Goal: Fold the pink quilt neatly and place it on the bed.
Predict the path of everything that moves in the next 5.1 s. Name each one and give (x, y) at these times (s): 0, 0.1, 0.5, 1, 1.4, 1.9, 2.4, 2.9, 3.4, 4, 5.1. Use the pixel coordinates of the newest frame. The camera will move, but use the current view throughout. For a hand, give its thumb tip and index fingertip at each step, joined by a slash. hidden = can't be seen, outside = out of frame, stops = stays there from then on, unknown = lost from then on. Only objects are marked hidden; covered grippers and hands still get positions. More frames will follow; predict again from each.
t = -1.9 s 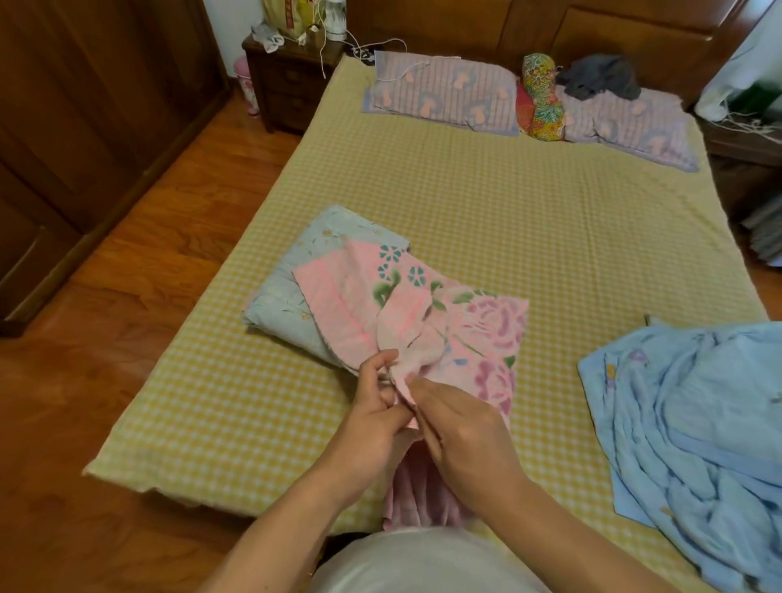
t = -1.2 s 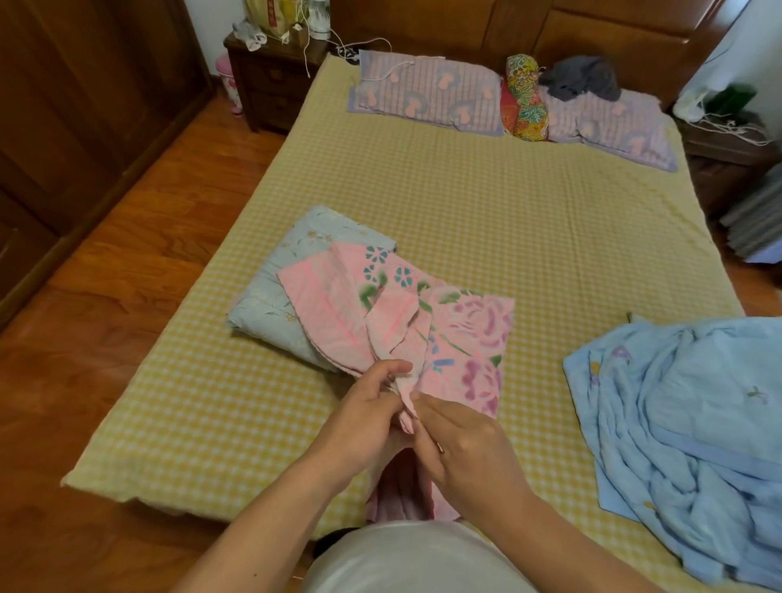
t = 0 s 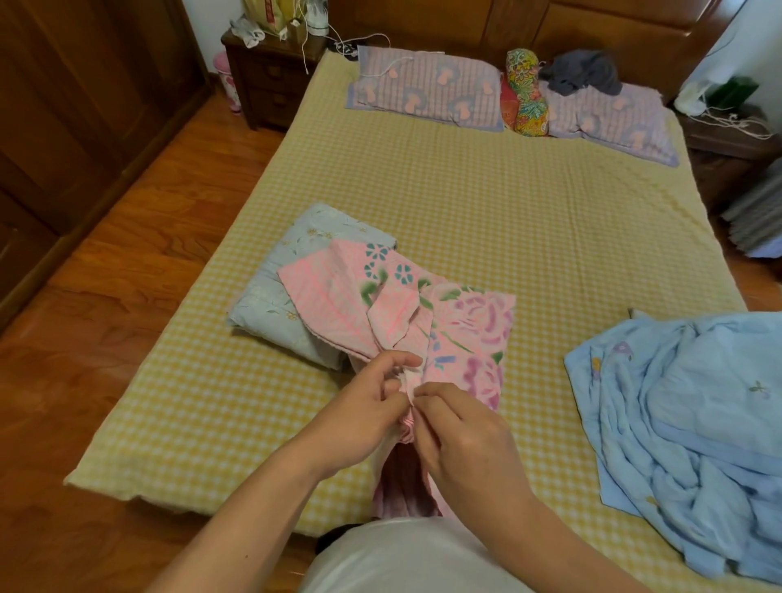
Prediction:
pink floral quilt: (404, 336) (404, 335) (402, 335) (404, 335) (403, 336) (403, 332) (403, 330) (402, 331) (403, 329) (408, 334) (747, 334)
left hand: (403, 397)/(423, 364) (407, 399)/(426, 364) (403, 409)/(418, 368) (404, 406)/(411, 366) (393, 411)/(414, 366) (406, 401)/(416, 359) (400, 401)/(420, 352) (404, 402)/(424, 355) (399, 400)/(413, 355) (396, 397)/(404, 340) (664, 305)/(649, 286)
right hand: (423, 404)/(420, 407) (419, 404)/(415, 401) (410, 406)/(403, 393) (408, 401)/(403, 390) (406, 406)/(402, 393) (410, 397)/(410, 386) (418, 389)/(413, 376) (421, 378)/(419, 387) (418, 389)/(412, 379) (416, 413)/(414, 401) outside

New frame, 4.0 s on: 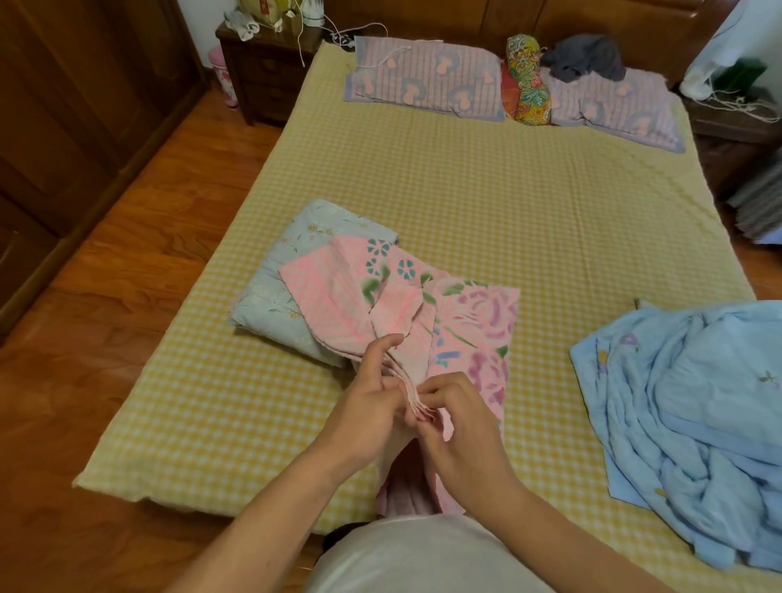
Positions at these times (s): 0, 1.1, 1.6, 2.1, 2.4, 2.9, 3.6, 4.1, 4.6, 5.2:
pink floral quilt: (412, 334) (771, 332) (736, 338) (694, 338) (687, 338) (632, 325) (662, 343) (768, 162) (659, 250) (627, 285)
left hand: (401, 399)/(408, 340) (679, 302)/(661, 281) (668, 304)/(694, 238) (622, 284)/(611, 300) (621, 332)/(634, 322) (557, 262)/(556, 272) (579, 300)/(624, 278) (775, 56)/(767, 50) (599, 204)/(618, 171) (541, 214)/(532, 246)
right hand: (422, 414)/(420, 403) outside outside outside outside outside outside unknown

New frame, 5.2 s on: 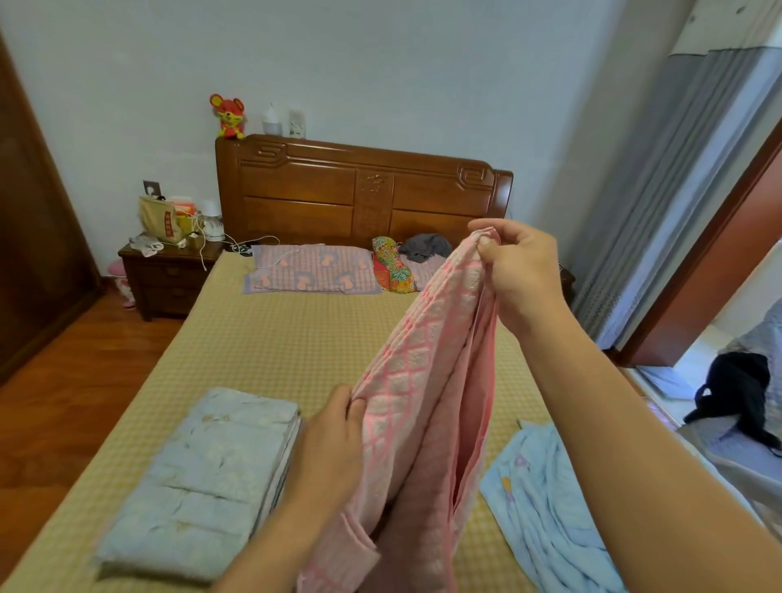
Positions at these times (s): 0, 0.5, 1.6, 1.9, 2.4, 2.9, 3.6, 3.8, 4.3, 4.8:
pink floral quilt: (418, 434) (397, 509) (418, 502) (418, 501) (420, 491) (410, 496) (375, 556) (368, 577) outside outside
left hand: (358, 395)/(359, 417) (381, 408)/(380, 405) (303, 569)/(306, 554) (353, 548)/(359, 508) (351, 579)/(348, 566) (281, 561)/(289, 551) (181, 549)/(177, 555) outside/(197, 585) outside outside
right hand: (484, 242)/(468, 227) (398, 354)/(396, 322) (458, 372)/(433, 362) (447, 380)/(419, 369) (446, 358)/(422, 349) (474, 350)/(468, 346) (488, 518)/(468, 521) outside outside outside

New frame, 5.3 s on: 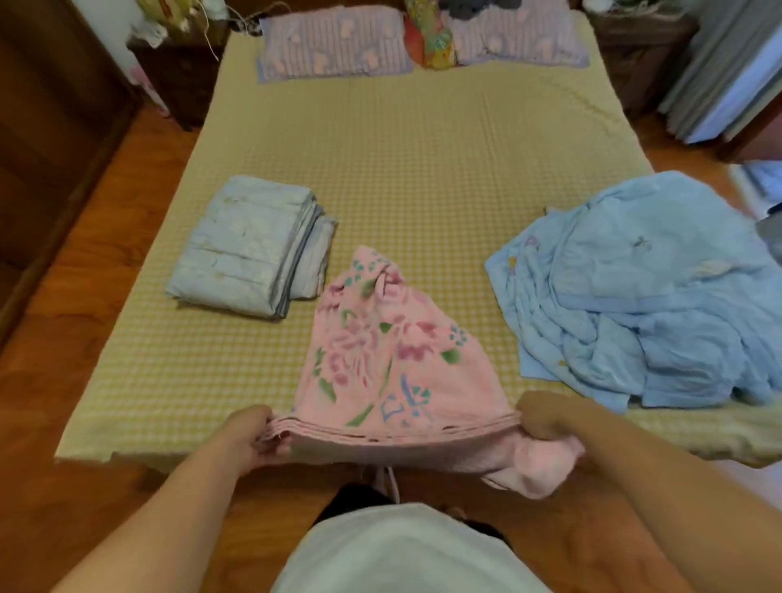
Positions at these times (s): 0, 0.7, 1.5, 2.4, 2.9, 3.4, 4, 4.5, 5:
pink floral quilt: (403, 379) outside (393, 320) (397, 323) (376, 136) (353, 59) (372, 339) (383, 331) (389, 313)
left hand: (275, 428)/(290, 429) outside (230, 432)/(246, 428) (226, 420)/(239, 417) (161, 49)/(151, 20) (50, 107)/(55, 84) (215, 456)/(220, 464) (230, 415)/(216, 419) (393, 350)/(400, 337)
right hand: (521, 420)/(522, 416) outside (533, 397)/(537, 388) (498, 455)/(485, 458) (578, 65)/(568, 60) (637, 77)/(620, 88) (522, 465)/(534, 471) (539, 427)/(551, 446) (492, 324)/(502, 325)

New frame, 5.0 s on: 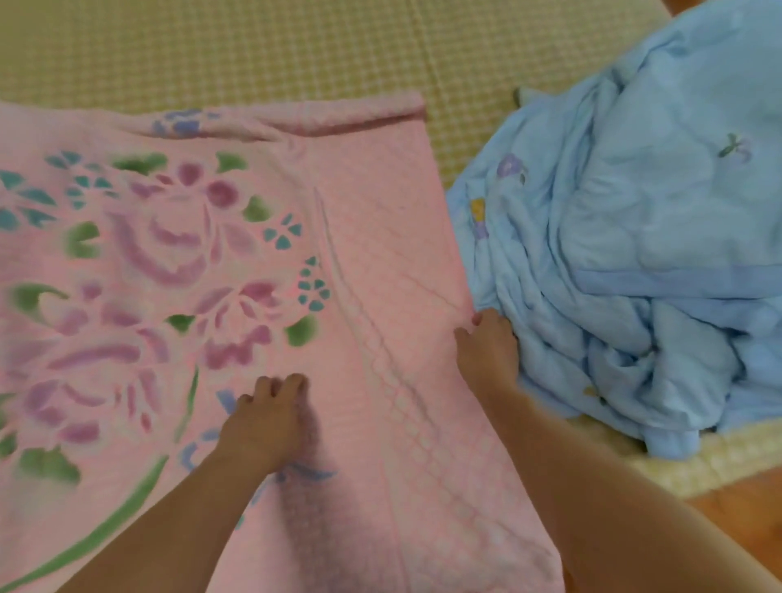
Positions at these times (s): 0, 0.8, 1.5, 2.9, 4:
pink floral quilt: (269, 355) (290, 296) (259, 240) (295, 282) (286, 346)
left hand: (293, 424)/(302, 391) (264, 235)/(253, 225) (264, 240)/(244, 224) (267, 243)/(247, 218) (331, 427)/(317, 385)
right hand: (462, 332)/(478, 326) (418, 191)/(410, 179) (382, 72)/(410, 104) (329, 258)/(326, 223) (439, 559)/(426, 510)

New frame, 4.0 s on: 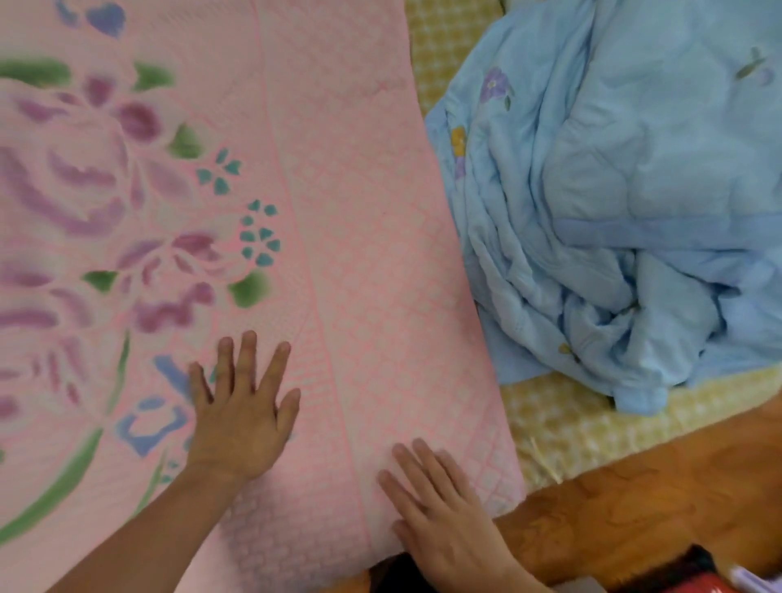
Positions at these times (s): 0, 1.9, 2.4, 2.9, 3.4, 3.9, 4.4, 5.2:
pink floral quilt: (232, 306) hidden hidden hidden hidden outside outside (268, 329)
right hand: (402, 517)/(389, 472) outside unknown

